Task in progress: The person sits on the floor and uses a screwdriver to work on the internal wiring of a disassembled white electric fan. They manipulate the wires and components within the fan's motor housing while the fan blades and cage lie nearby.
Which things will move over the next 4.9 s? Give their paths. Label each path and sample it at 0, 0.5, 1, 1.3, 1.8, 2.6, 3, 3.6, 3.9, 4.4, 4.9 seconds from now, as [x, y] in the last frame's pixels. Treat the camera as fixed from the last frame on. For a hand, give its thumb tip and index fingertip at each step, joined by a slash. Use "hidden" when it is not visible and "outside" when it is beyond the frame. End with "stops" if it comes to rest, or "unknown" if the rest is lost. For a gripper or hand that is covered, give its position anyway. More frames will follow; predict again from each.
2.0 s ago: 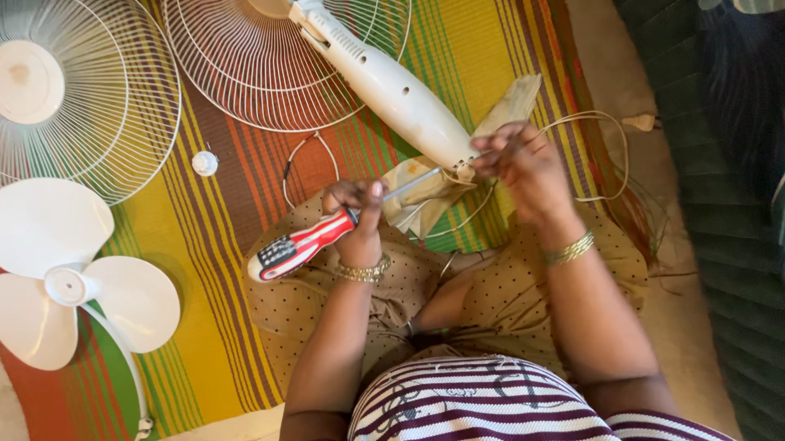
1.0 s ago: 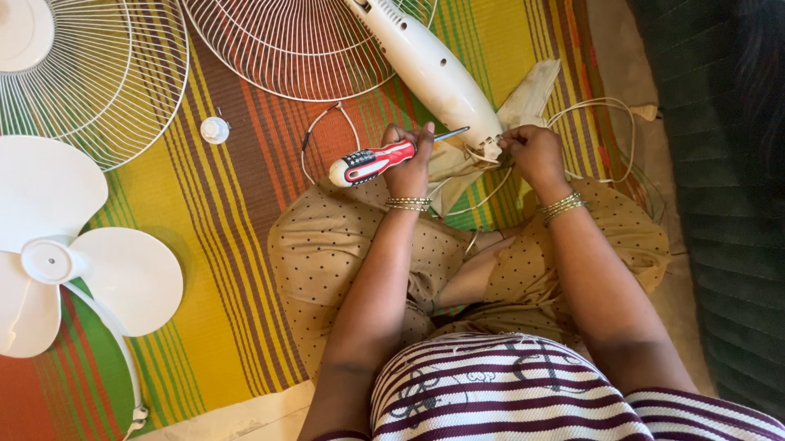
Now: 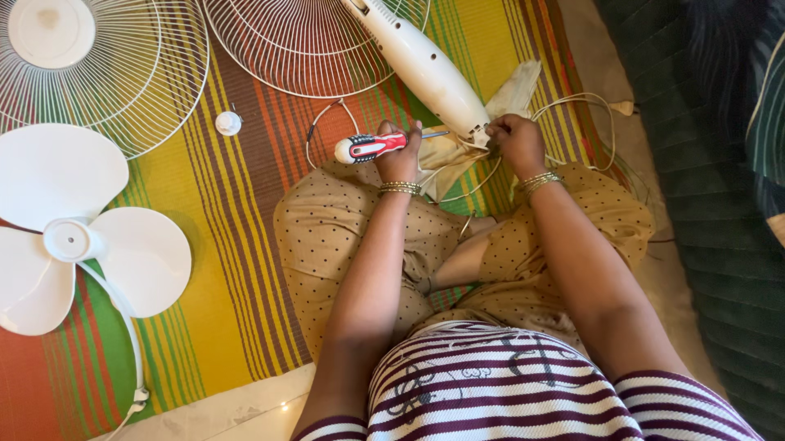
red, white and black handled screwdriver: [386, 143] [389, 145] [463, 189] [509, 191] [518, 180] [512, 170] [521, 161] [544, 120] [547, 120] [554, 131] [532, 122]
left hand: [419, 123]/[403, 140] [421, 126]/[403, 143] [474, 159]/[465, 156] [475, 177]/[468, 139] [464, 169]/[459, 130] [463, 169]/[461, 132] [462, 171]/[460, 133] [457, 160]/[460, 125] [478, 148]/[485, 114] [526, 126]/[528, 97] [528, 135]/[527, 104]
right hand: [489, 131]/[494, 129] [491, 125]/[497, 127] [451, 249]/[470, 207] [507, 234]/[525, 214] [516, 213]/[535, 194] [508, 204]/[525, 182] [520, 190]/[544, 166] [547, 136]/[577, 114] [560, 142]/[546, 129] [560, 136]/[567, 98] [559, 147]/[549, 126]

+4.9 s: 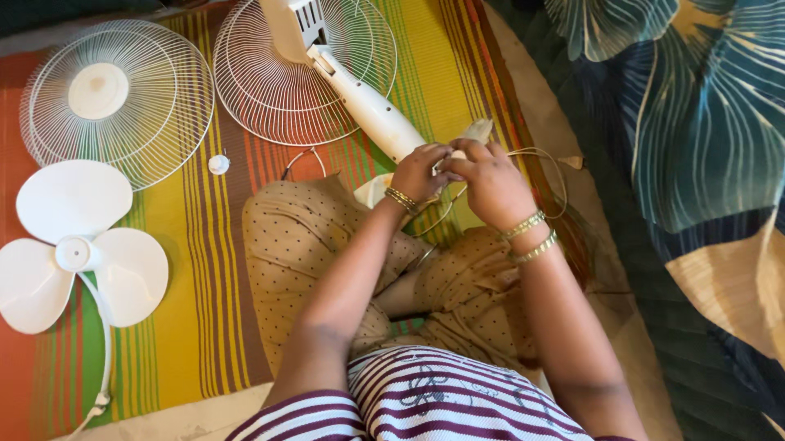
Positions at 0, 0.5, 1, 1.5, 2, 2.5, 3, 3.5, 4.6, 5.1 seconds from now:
red, white and black handled screwdriver: [448, 162] [439, 171] [438, 166] [437, 176] [440, 173] [446, 168] [438, 169] stops
left hand: [456, 177]/[451, 151] [448, 187]/[442, 162] [448, 181]/[445, 161] [452, 194]/[451, 166] [449, 189]/[448, 169] [450, 189]/[454, 165] [441, 185]/[442, 163] [437, 181]/[444, 158] stops
right hand: [461, 177]/[448, 159] [457, 170]/[456, 157] [443, 175]/[429, 157] [437, 195]/[432, 168] [439, 184]/[460, 168] [438, 173]/[453, 153] [430, 180]/[442, 154] [434, 179]/[450, 155] stops

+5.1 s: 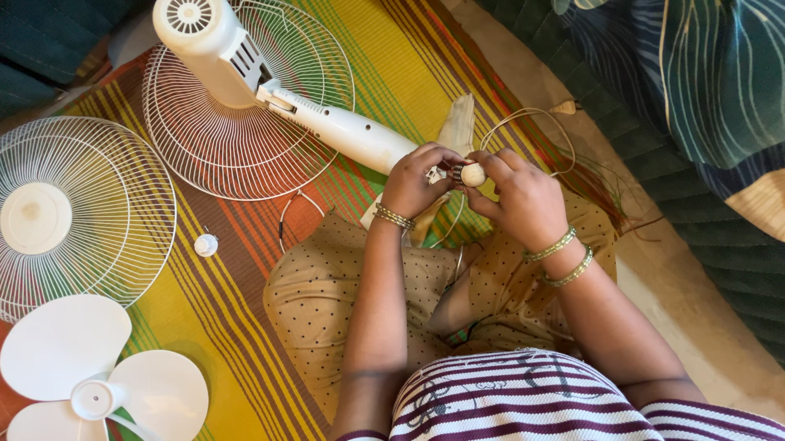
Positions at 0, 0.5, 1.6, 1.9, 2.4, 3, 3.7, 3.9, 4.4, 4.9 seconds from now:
red, white and black handled screwdriver: [459, 173] [459, 174] [470, 179] [475, 175] [464, 173] [471, 171] [464, 166] [454, 159] [469, 165] [460, 218]
left hand: [459, 184]/[461, 160] [459, 184]/[462, 160] [458, 190]/[472, 166] [461, 187]/[476, 162] [427, 180]/[425, 151] [488, 184]/[487, 155] [452, 188]/[459, 166] [443, 187]/[453, 165] [468, 196]/[464, 156] [457, 248]/[473, 208]
right hand: [470, 191]/[478, 158] [468, 192]/[477, 157] [459, 191]/[501, 195] [464, 187]/[506, 187] [488, 192]/[472, 170] [457, 170]/[488, 175] [446, 169]/[477, 162] [457, 171]/[460, 143] [470, 174]/[491, 160] [479, 258]/[461, 243]

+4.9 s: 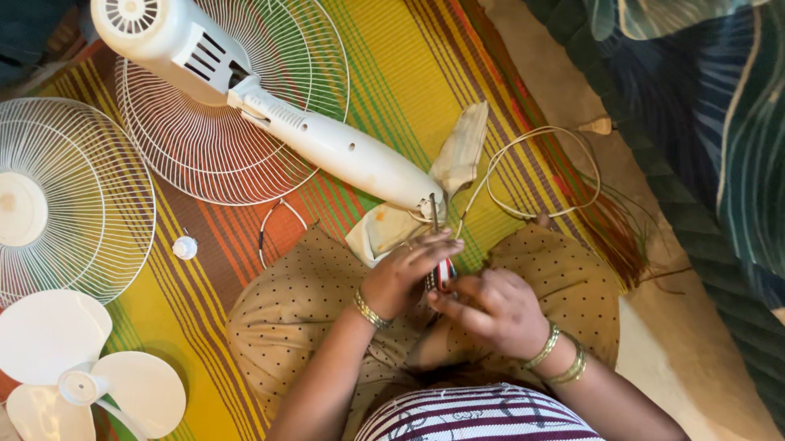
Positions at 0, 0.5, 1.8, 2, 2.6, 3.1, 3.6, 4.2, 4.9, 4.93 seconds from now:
red, white and black handled screwdriver: [442, 255] [440, 258] [447, 257] [448, 252] [472, 252] [468, 237] [465, 240] [466, 238] [470, 244] [469, 245]
left hand: [438, 279]/[459, 243] [446, 291]/[447, 264] [452, 280]/[463, 249] [456, 282]/[456, 246] [473, 263]/[469, 247] [474, 261]/[466, 225] [487, 281]/[459, 236] [485, 279]/[460, 232] stops
right hand: [456, 307]/[434, 296] [445, 327]/[444, 317] [453, 307]/[464, 296] [465, 302]/[457, 289] [468, 285]/[517, 253] [469, 260]/[474, 242] [469, 267]/[463, 262] [467, 264]/[464, 259] [462, 266]/[469, 258] [461, 266]/[468, 256]

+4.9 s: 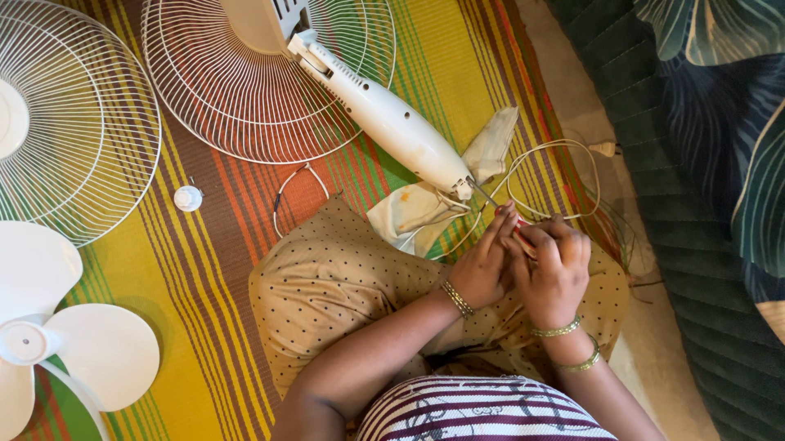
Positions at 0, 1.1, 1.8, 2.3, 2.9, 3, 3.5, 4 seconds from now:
red, white and black handled screwdriver: [518, 223] [522, 170] [529, 161] [514, 164] [513, 163] [520, 167] [511, 167] [511, 169]
left hand: [514, 264]/[511, 210] [483, 162]/[489, 152] [474, 157]/[469, 151] [473, 163]/[476, 158] [475, 169]/[475, 160] [463, 161]/[470, 153] [501, 186]/[508, 153] [492, 184]/[506, 158]
right hand: [512, 240]/[526, 229] [530, 159]/[534, 153] [510, 149]/[551, 141] [512, 141]/[523, 143] [517, 160]/[519, 143] [524, 160]/[532, 137] [498, 181]/[527, 129] [525, 185]/[534, 155]

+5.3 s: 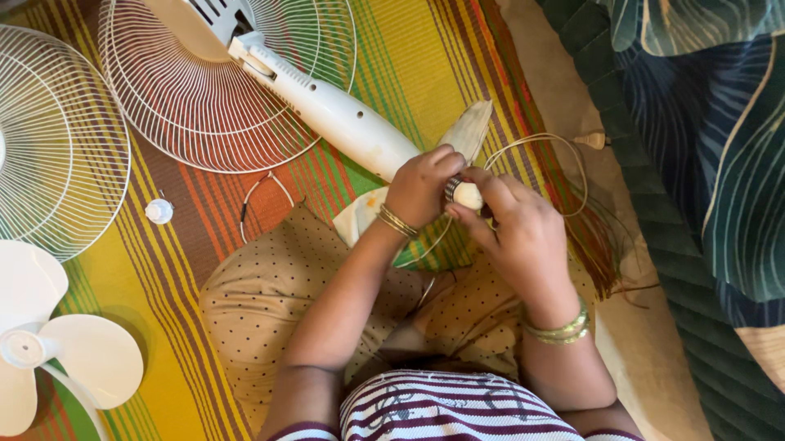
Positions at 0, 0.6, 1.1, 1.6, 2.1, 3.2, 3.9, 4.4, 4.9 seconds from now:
red, white and black handled screwdriver: [455, 191] [462, 183] [454, 196] [464, 189] [481, 170] [470, 198] [468, 199] [496, 225] [523, 224]
left hand: [461, 190]/[460, 172] [473, 198]/[460, 168] [456, 189]/[451, 169] [410, 203]/[423, 132] [417, 138]/[425, 127] [450, 164]/[460, 158] [436, 182]/[435, 169] [427, 155]/[426, 145] [413, 130]/[424, 118]
right hand: [450, 209]/[468, 174] [462, 200]/[491, 169] [450, 223]/[453, 180] [495, 221]/[464, 199] [502, 157]/[509, 138] [500, 211]/[491, 188] [460, 213]/[496, 203] [506, 246]/[539, 229] [549, 247]/[582, 231]

